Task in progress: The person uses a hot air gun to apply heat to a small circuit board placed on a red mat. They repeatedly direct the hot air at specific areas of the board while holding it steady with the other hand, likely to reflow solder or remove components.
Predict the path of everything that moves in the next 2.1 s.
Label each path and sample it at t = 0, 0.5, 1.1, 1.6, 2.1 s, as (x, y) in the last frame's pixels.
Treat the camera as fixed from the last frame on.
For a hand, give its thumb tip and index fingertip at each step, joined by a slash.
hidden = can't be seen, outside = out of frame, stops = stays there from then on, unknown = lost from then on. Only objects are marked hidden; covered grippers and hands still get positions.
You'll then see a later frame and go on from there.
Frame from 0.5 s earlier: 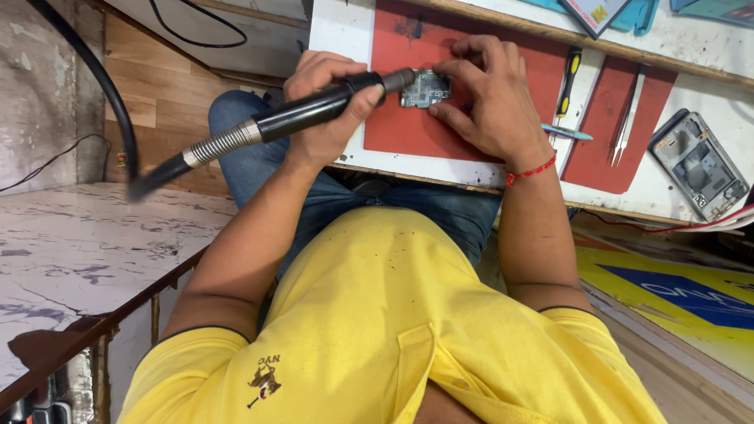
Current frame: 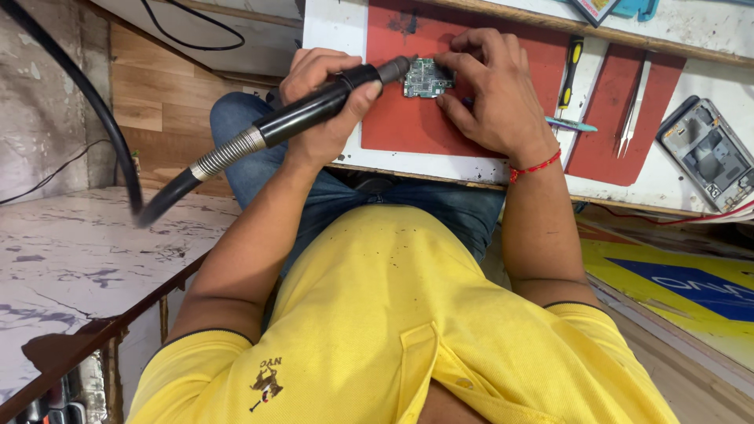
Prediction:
left hand: (385, 99)/(367, 80) (387, 111)/(370, 91) (389, 114)/(374, 89) (388, 108)/(371, 87) (392, 112)/(373, 86)

